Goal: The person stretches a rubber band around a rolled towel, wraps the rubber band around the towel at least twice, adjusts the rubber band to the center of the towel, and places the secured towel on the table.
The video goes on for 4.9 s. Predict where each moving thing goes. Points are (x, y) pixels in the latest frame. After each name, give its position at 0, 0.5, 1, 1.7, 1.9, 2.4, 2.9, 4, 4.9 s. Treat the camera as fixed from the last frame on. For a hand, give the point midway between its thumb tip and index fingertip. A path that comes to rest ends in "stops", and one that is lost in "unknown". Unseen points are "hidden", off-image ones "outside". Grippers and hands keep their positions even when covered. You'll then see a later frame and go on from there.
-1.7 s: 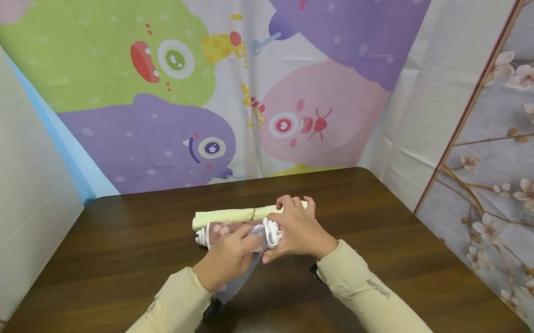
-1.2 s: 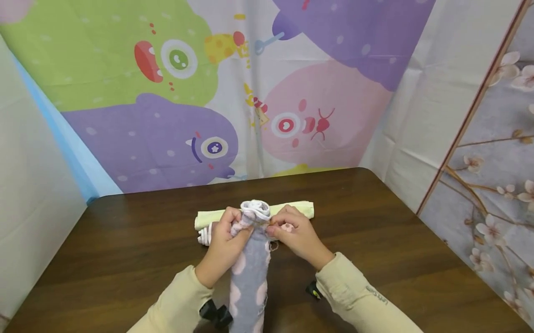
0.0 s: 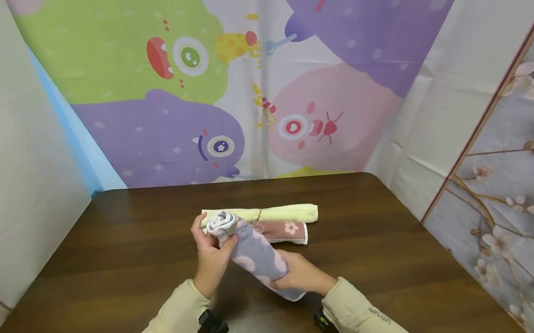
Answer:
gray and pink rolled towel: (255, 255) (257, 265) (264, 276) (270, 283) (269, 287) (269, 285) (275, 286) (254, 265) (268, 273)
tan rubber band: (230, 230) (230, 251) (236, 269) (238, 275) (238, 275) (240, 271) (246, 273) (242, 267) (251, 257)
left hand: (223, 221) (227, 249) (228, 266) (233, 270) (237, 269) (236, 257) (240, 256) (218, 233) (245, 256)
right hand: (266, 269) (277, 271) (285, 276) (273, 274) (257, 262) (243, 252) (249, 260) (258, 264) (254, 247)

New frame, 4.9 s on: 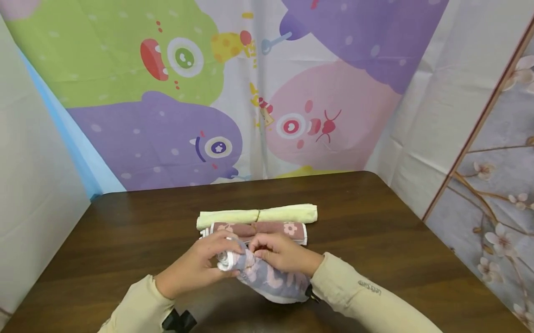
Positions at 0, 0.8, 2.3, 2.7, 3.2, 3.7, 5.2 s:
gray and pink rolled towel: (264, 276) (257, 279) (256, 272) (252, 281) (251, 278) (250, 263) (248, 271)
tan rubber band: (248, 259) (239, 265) (248, 254) (232, 263) (237, 261) (251, 266) (244, 270)
left hand: (241, 259) (238, 255) (233, 250) (241, 240) (231, 236) (218, 219) (232, 240)
right hand: (251, 249) (244, 258) (252, 242) (237, 253) (247, 249) (261, 266) (249, 258)

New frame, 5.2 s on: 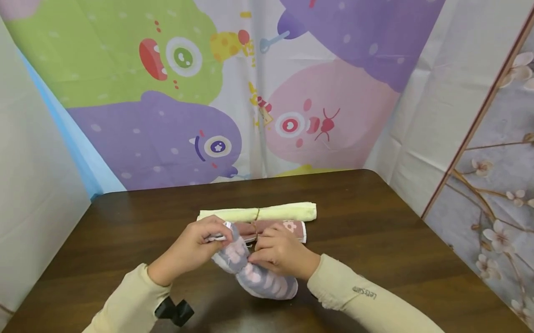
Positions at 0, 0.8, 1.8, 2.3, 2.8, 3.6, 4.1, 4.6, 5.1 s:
gray and pink rolled towel: (247, 268) (237, 266) (252, 260) (240, 279) (236, 283) (232, 254) (236, 239) (249, 249) (250, 249)
tan rubber band: (243, 267) (234, 270) (256, 259) (240, 279) (237, 284) (233, 255) (246, 240) (257, 248) (258, 247)
left hand: (230, 238) (213, 225) (216, 241) (221, 233) (224, 236) (195, 210) (191, 214) (210, 241) (217, 242)
right hand: (248, 255) (243, 268) (253, 246) (244, 258) (242, 267) (243, 258) (268, 243) (285, 241) (282, 239)

